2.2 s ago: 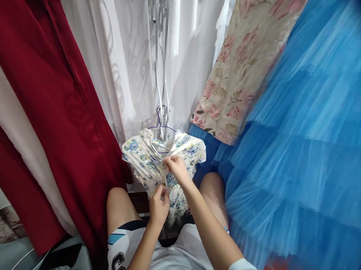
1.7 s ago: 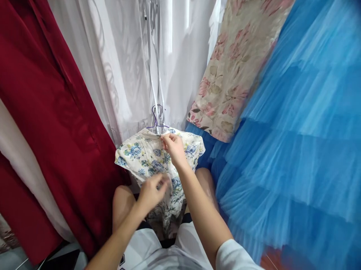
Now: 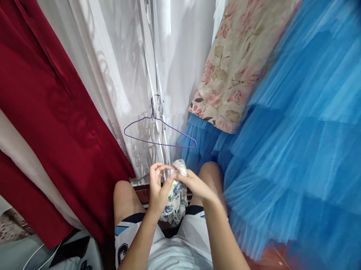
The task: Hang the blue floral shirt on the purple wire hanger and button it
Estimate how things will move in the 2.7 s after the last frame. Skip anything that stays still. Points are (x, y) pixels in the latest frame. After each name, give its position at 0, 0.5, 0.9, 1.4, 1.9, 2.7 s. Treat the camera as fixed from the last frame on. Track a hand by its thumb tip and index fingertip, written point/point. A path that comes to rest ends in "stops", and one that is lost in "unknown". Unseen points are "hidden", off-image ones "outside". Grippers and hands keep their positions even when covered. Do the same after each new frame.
blue floral shirt: (175, 195) (192, 194) (177, 169) (171, 172) (157, 164) (162, 167)
purple wire hanger: (157, 129) (157, 129) (157, 129) (147, 121) (152, 119) (154, 112)
left hand: (171, 174)/(166, 166) (180, 200)/(180, 201) (159, 171)/(161, 175) (146, 179)/(146, 181) (117, 136)/(115, 139) (124, 134)/(126, 135)
right hand: (172, 177)/(169, 177) (204, 167)/(204, 169) (181, 125)/(180, 125) (172, 130)/(171, 133) (175, 128)/(170, 131) (199, 117)/(199, 124)

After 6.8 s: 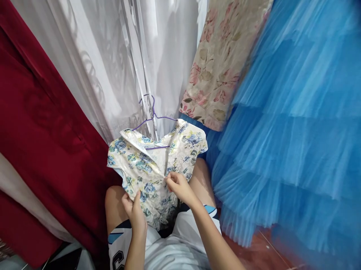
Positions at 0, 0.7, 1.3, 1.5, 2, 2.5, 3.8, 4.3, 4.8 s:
blue floral shirt: (158, 173) (166, 165) (161, 164) (160, 163) (164, 165) (161, 164) (178, 188) (171, 196) (151, 169)
left hand: (138, 191)/(131, 189) (169, 186)/(169, 188) (172, 192)/(172, 194) (175, 194)/(175, 197) (159, 139)/(160, 132) (122, 127)/(121, 128) (177, 172)/(178, 165) (140, 193)/(138, 198) (117, 140)/(117, 142)
right hand: (166, 178)/(169, 185) (169, 174)/(173, 183) (160, 134)/(163, 143) (162, 130)/(163, 137) (164, 133)/(167, 140) (165, 150)/(170, 155) (180, 168)/(168, 173) (180, 176)/(183, 176) (168, 143)/(167, 141)

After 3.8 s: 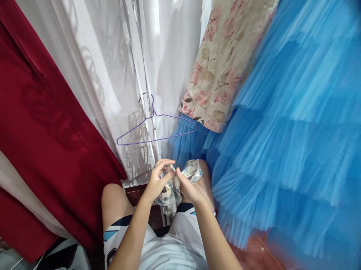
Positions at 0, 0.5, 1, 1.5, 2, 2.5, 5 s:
blue floral shirt: (174, 189) (167, 196) (148, 169) (153, 170) (163, 165) (156, 167) (147, 168)
purple wire hanger: (155, 125) (155, 125) (154, 122) (156, 122) (151, 120) (150, 119) (139, 121)
left hand: (174, 172)/(175, 165) (136, 192)/(134, 197) (114, 138)/(115, 140) (134, 132)/(129, 124) (118, 135)/(118, 137) (109, 145)/(112, 145) (126, 191)/(142, 181)
right hand: (177, 169)/(165, 173) (177, 177)/(179, 177) (166, 143)/(165, 141) (183, 139)/(190, 126) (194, 135)/(192, 140) (194, 126)/(182, 134) (164, 177)/(165, 180)

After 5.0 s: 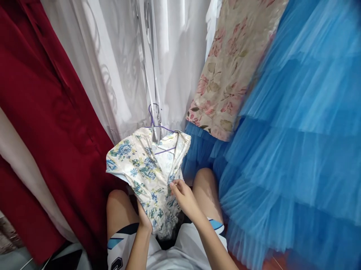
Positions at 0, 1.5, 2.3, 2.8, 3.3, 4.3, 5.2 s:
blue floral shirt: (155, 174) (157, 173) (157, 167) (156, 176) (157, 172) (166, 186) (176, 179)
left hand: (135, 196)/(150, 186) (163, 203)/(164, 202) (165, 194)/(166, 195) (155, 141)/(157, 143) (113, 147)/(115, 149) (145, 171)/(148, 169) (155, 192)/(152, 195)
right hand: (172, 184)/(172, 187) (162, 199)/(163, 206) (160, 141)/(159, 145) (159, 145)/(162, 150) (160, 175)/(164, 179) (151, 196)/(151, 177) (192, 135)/(193, 135)

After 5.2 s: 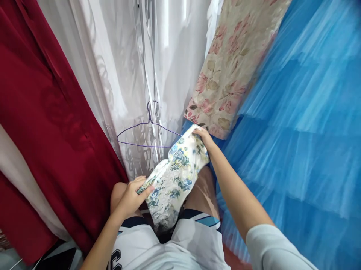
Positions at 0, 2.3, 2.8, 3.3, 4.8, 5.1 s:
blue floral shirt: (174, 177) (137, 214) (156, 165) (166, 165) (165, 166) (171, 162)
purple wire hanger: (151, 132) (159, 169) (158, 122) (162, 123) stops
right hand: (190, 133)/(192, 133) (205, 178)/(202, 183) (193, 131)/(188, 133) (198, 119)/(198, 123) (159, 187)/(160, 193) (163, 186)/(163, 191)

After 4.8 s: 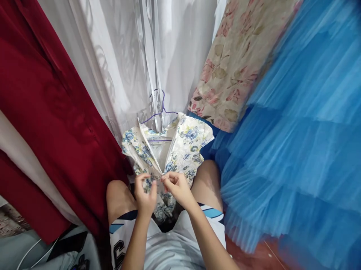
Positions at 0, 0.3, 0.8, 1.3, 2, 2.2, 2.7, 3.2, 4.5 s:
blue floral shirt: (168, 159) (174, 156) (161, 158) (164, 158) (172, 156) (175, 157) (178, 178) (172, 197) (167, 164)
left hand: (154, 182)/(149, 176) (171, 186)/(170, 183) (159, 186)/(165, 182) (157, 132)/(160, 126) (124, 146)/(127, 148) (147, 158)/(150, 162) (171, 155)/(174, 156) (167, 189)/(171, 190) (145, 127)/(146, 128)
right hand: (162, 180)/(162, 185) (166, 179)/(165, 184) (169, 127)/(167, 130) (166, 130)/(165, 136) (168, 151)/(167, 156) (190, 149)/(186, 151) (184, 171)/(185, 168) (174, 180)/(171, 179) (196, 134)/(205, 121)

